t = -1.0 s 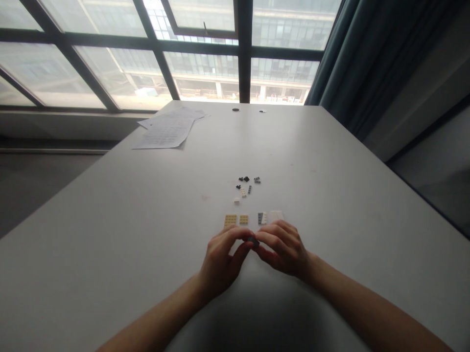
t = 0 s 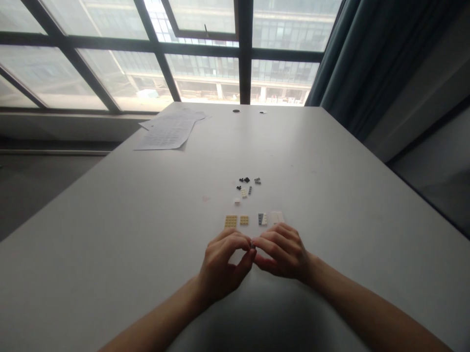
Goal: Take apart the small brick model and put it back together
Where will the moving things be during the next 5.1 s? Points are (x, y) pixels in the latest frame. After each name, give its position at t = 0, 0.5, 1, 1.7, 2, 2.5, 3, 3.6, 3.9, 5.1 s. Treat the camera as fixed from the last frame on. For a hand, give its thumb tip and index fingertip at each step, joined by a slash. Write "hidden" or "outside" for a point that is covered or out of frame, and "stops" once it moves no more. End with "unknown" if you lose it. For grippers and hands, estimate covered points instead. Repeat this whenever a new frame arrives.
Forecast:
narrow tan plate: (252, 248) (237, 249) (224, 249) stops
gray studded strip: (253, 247) (249, 250) (246, 249) (240, 249) (232, 248) stops
gray studded strip: (250, 191) (250, 191) (250, 191) (250, 191) (250, 191) (250, 191) (250, 191) (250, 191) (252, 197) (262, 228)
left hand: (250, 252)/(250, 254) (244, 242)/(242, 245) (226, 253)/(221, 233) (225, 253)/(227, 244) (227, 253)/(229, 243) (227, 253)/(228, 241) (228, 247)/(220, 233) (238, 206)/(233, 200) (255, 189)/(249, 188) (259, 229)/(258, 230)
right hand: (256, 258)/(252, 245) (251, 258)/(250, 245) (249, 256)/(252, 247) (242, 258)/(246, 248) (235, 256)/(236, 245) (234, 256)/(234, 242) (238, 249)/(240, 235) (290, 208)/(289, 205) (289, 208)/(287, 206) (266, 232)/(265, 230)

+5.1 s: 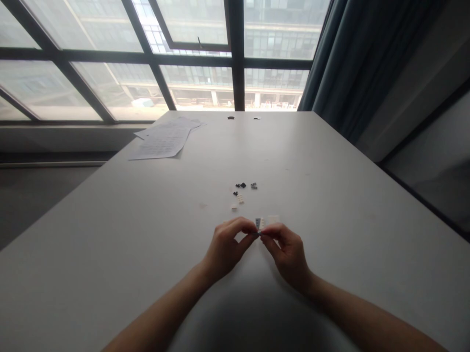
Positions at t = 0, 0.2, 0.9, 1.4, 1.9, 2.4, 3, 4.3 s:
gray studded strip: (259, 233) (260, 232) (261, 232) (262, 229) (253, 226) stops
left hand: (257, 234)/(256, 235) (257, 236)/(258, 238) (263, 244)/(262, 243) (261, 242)/(266, 236) (253, 231)/(252, 225) (252, 226)/(256, 218) (253, 227)/(256, 219) (232, 193)/(237, 193)
right hand: (264, 237)/(262, 235) (266, 236)/(263, 235) (265, 237)/(264, 229) (265, 235)/(266, 227) (272, 227)/(271, 218) (266, 231)/(261, 228) (265, 233)/(260, 230) (272, 223)/(268, 223)

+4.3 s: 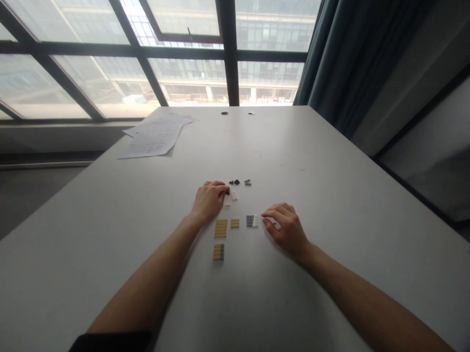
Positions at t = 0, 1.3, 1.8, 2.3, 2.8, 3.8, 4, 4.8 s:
small black and gray brick: (228, 192) (223, 200) (222, 199) (219, 199) (228, 206) (258, 234) hidden hidden
left hand: (226, 191)/(231, 191) (224, 196)/(227, 197) (217, 199)/(226, 196) (221, 197)/(224, 196) (254, 233)/(261, 231) (255, 238)/(260, 237) (253, 238)/(262, 237) (258, 238)/(259, 235)
right hand: (266, 219)/(262, 220) (266, 219)/(263, 220) (266, 219)/(264, 221) (266, 219)/(263, 220) (260, 232)/(256, 231) (261, 237)/(258, 230) (264, 232)/(258, 229) (262, 234)/(258, 234)

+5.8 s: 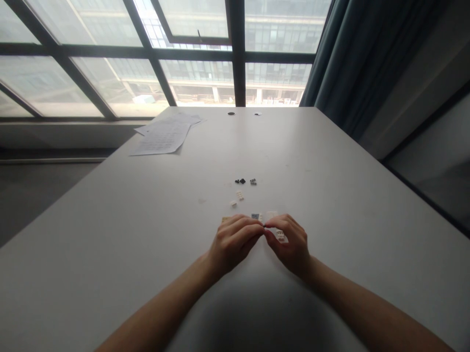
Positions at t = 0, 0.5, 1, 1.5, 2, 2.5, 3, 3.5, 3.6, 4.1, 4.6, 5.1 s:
small black and gray brick: hidden hidden hidden (260, 229) (246, 234) (241, 235) (241, 236) (241, 236) (241, 236) (241, 236) hidden hidden
small black and gray brick: (237, 182) (237, 182) (237, 182) (237, 182) (237, 182) (237, 182) (237, 182) (238, 182) (236, 183) (250, 224) (252, 236) (251, 239)
left hand: (261, 234)/(265, 233) (260, 234)/(266, 232) (260, 233)/(263, 231) (260, 230)/(261, 228) (242, 235)/(245, 236) (234, 237)/(238, 238) (232, 199)/(231, 194) (236, 182)/(237, 183) (235, 182)/(235, 184) (246, 225)/(248, 223) (247, 240)/(252, 236) (248, 240)/(255, 236)
right hand: (267, 232)/(267, 228) (269, 230)/(267, 231) (270, 230)/(263, 228) (267, 230)/(261, 228) (257, 236)/(254, 236) (258, 238)/(254, 237) (260, 233)/(257, 234) (261, 233)/(258, 235) (261, 232)/(259, 235) (265, 230)/(261, 227) (257, 238)/(255, 242) (258, 239)/(253, 239)

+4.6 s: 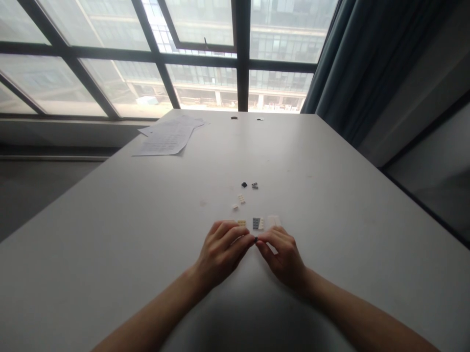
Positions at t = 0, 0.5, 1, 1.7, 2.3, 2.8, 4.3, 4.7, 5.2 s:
small black and gray brick: (256, 240) (255, 243) (255, 242) (255, 241) hidden hidden hidden hidden (250, 250)
left hand: (249, 244)/(254, 240) (250, 244)/(257, 240) (249, 246)/(255, 245) (249, 252)/(256, 250) (251, 255)/(260, 250) (249, 254)/(258, 249) (247, 251)/(255, 248) (249, 251)/(250, 255) (236, 238)/(237, 238)

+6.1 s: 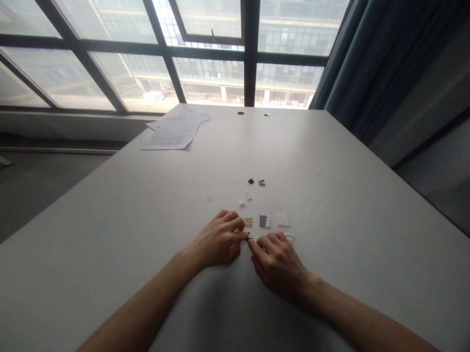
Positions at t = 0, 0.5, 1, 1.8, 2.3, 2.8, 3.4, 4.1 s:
white and cream brick piece: (248, 197) (248, 197) (248, 197) (248, 197) (248, 197) (259, 204) (270, 224) (276, 226)
left hand: (238, 240)/(247, 241) (239, 238)/(248, 240) (239, 240)/(247, 241) (240, 237)/(249, 237) (246, 203)/(243, 192) (259, 208)/(259, 199) (272, 229)/(274, 222) (269, 227)/(272, 225)
right hand: (255, 255)/(251, 248) (253, 256)/(250, 248) (254, 256)/(251, 249) (254, 257)/(248, 246) (256, 254)/(250, 248) (274, 231)/(270, 223) (274, 230)/(270, 238) (283, 226)/(276, 233)

